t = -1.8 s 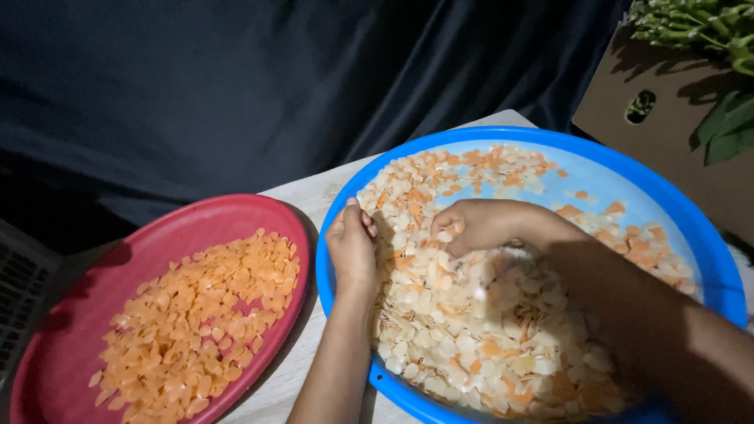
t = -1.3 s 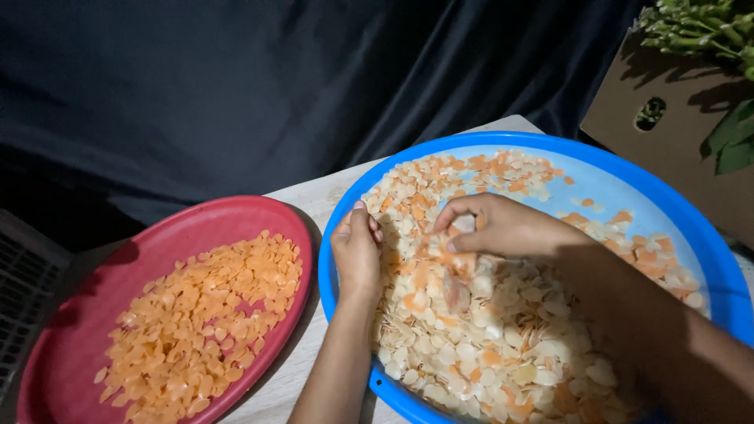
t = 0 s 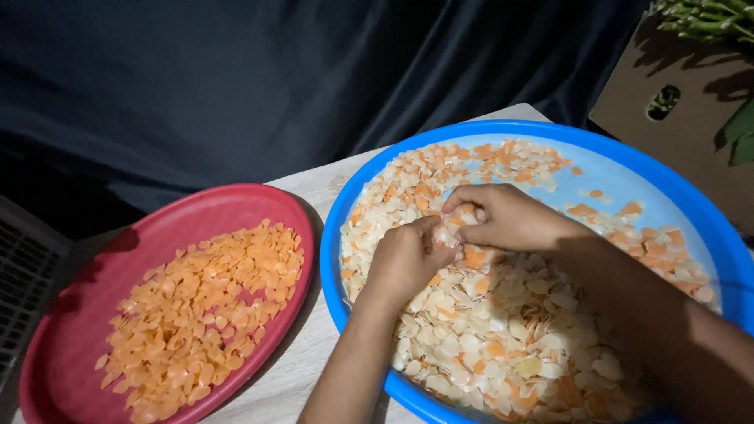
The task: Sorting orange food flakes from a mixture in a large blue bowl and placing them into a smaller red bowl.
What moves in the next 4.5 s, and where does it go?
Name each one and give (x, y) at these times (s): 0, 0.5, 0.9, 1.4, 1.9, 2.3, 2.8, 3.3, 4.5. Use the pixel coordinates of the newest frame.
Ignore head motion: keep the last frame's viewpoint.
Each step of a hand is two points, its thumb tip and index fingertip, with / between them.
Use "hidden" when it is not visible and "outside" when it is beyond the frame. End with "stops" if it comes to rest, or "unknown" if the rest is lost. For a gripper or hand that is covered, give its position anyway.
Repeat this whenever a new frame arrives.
small clear plastic bag: (449, 232) (441, 227) (444, 216) (496, 179) (560, 165) (568, 175) stops
left hand: (460, 258)/(439, 226) (450, 245)/(435, 222) (451, 253)/(430, 220) (445, 246)/(429, 228) (416, 210)/(430, 223) (380, 194)/(399, 203) (381, 192)/(402, 204) (383, 194)/(402, 206) (403, 208)/(438, 226)
right hand: (463, 235)/(449, 215) (450, 219)/(458, 224) (457, 191)/(465, 198) (513, 156)/(514, 155) (600, 151)/(610, 143) (441, 254)/(429, 226) (457, 221)/(438, 210) (461, 197)/(464, 216) (446, 211)/(434, 210)

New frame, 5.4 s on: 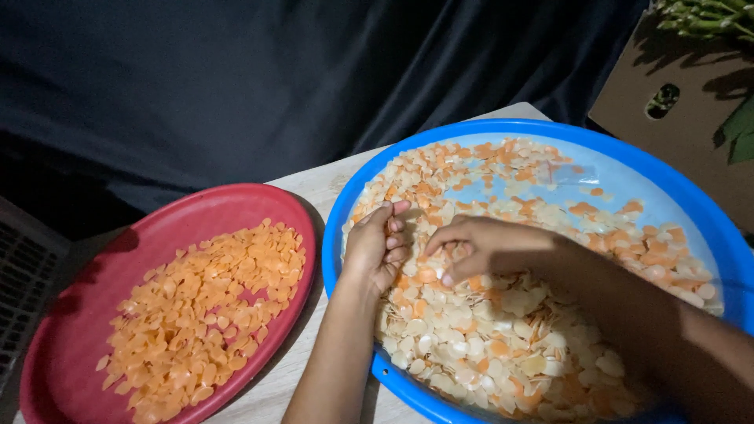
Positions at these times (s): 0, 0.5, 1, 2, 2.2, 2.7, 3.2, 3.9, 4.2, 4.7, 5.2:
handful of orange flakes: hidden hidden hidden (397, 229) (397, 229) (413, 245) (405, 235) (411, 240) (395, 228) (413, 239) (400, 230)
left hand: (390, 203)/(407, 204) (390, 202)/(409, 202) (391, 201)/(410, 203) (379, 199)/(417, 212) (382, 198)/(417, 211) (407, 205)/(432, 235) (401, 203)/(431, 220) (410, 209)/(432, 227) (391, 201)/(408, 213) (408, 203)/(433, 230) (401, 201)/(411, 219)
right hand: (445, 281)/(429, 260) (442, 234)/(439, 244) (431, 268)/(427, 264) (433, 266)/(426, 251) (440, 259)/(434, 256) (433, 217)/(417, 214) (462, 259)/(459, 256) (443, 224)/(435, 226) (423, 296)/(406, 286) (442, 227)/(435, 228) (445, 289)/(436, 276)

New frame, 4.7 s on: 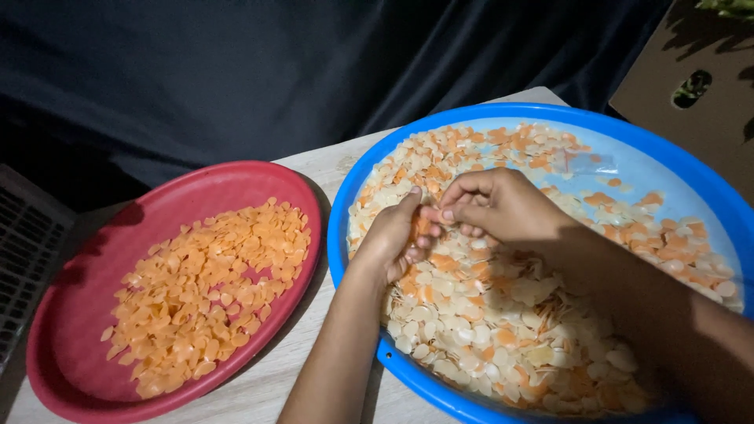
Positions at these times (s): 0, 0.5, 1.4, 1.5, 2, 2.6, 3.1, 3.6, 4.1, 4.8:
handful of orange flakes: (422, 225) (409, 215) (418, 222) (421, 225) (429, 231) (407, 214) stops
left hand: (419, 188)/(444, 216) (412, 186)/(421, 204) (423, 192)/(436, 211) (424, 192)/(438, 215) (431, 192)/(442, 217) (410, 182)/(418, 205) (402, 181)/(413, 200) stops
right hand: (453, 214)/(446, 214) (453, 277)/(445, 264) (458, 222)/(454, 228) (456, 219)/(450, 222) (456, 225)/(437, 215) (487, 230)/(477, 238) (468, 229)/(454, 235) (444, 260)/(423, 220) (477, 205)/(477, 202) (459, 197)/(443, 204)

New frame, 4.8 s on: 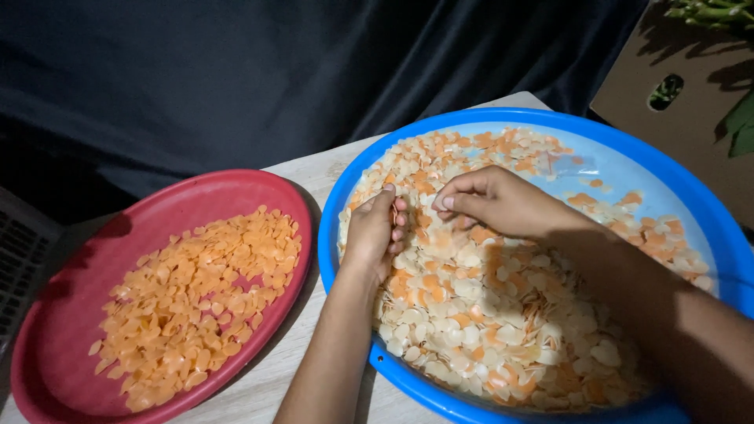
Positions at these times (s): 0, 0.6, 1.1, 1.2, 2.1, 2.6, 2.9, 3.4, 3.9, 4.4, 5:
handful of orange flakes: (394, 214) (395, 215) (398, 218) (406, 221) (412, 232) (406, 225) (411, 232) (418, 237) (419, 239) (404, 219) (392, 211)
left hand: (392, 185)/(405, 204) (393, 187)/(406, 204) (398, 189)/(409, 206) (407, 192)/(417, 210) (419, 198)/(429, 214) (413, 194)/(421, 208) (420, 197)/(431, 214) (419, 189)/(435, 222) (439, 196)/(443, 220) (413, 192)/(413, 202) (395, 187)/(403, 184)
right hand: (446, 199)/(431, 207) (491, 235)/(492, 235) (483, 236)/(481, 238) (480, 218)/(476, 226) (465, 197)/(457, 205) (483, 227)/(480, 234) (466, 218)/(463, 225) (435, 228)/(423, 222) (443, 225)/(439, 214) (462, 214)/(459, 211) (451, 241)/(445, 247)

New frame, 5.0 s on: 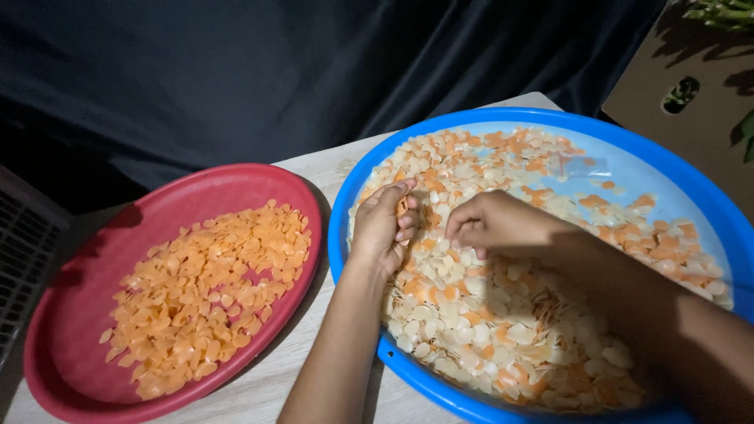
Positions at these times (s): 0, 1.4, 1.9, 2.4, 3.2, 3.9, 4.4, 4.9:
handful of orange flakes: (402, 208) (407, 210) (408, 212) (411, 214) (422, 231) (393, 204) (241, 229) hidden
left hand: (405, 185)/(413, 182) (410, 189)/(418, 184) (413, 189)/(421, 185) (417, 192)/(425, 188) (425, 186)/(450, 218) (388, 177)/(401, 186) (213, 207)/(233, 201) (134, 245)/(150, 265)
right hand: (460, 240)/(454, 246) (458, 247)/(456, 255) (456, 246)/(452, 252) (469, 238)/(469, 244) (466, 206)/(427, 188) (462, 196)/(438, 187) (460, 206)/(442, 202) (457, 211)/(438, 214)

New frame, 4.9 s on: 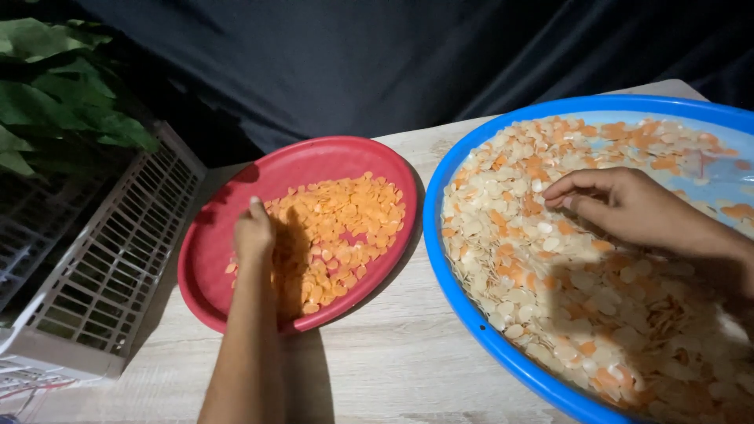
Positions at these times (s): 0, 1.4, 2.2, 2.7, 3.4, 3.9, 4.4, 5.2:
single orange flake: hidden hidden hidden hidden (522, 226) (516, 233) (534, 221) (523, 202)
left hand: (252, 198)/(259, 218) (282, 210)/(266, 207) (504, 169)/(508, 157) (492, 173)/(502, 167) (493, 174)/(506, 170) (497, 173)/(511, 170) (498, 174)/(513, 171) (521, 170)/(546, 204)
right hand: (566, 199)/(541, 200) (566, 195)/(545, 197) (565, 219)/(570, 194) (562, 286)/(527, 268) (552, 190)/(532, 206) (529, 234)/(513, 225) (541, 225)/(537, 226) (542, 206)/(528, 197)

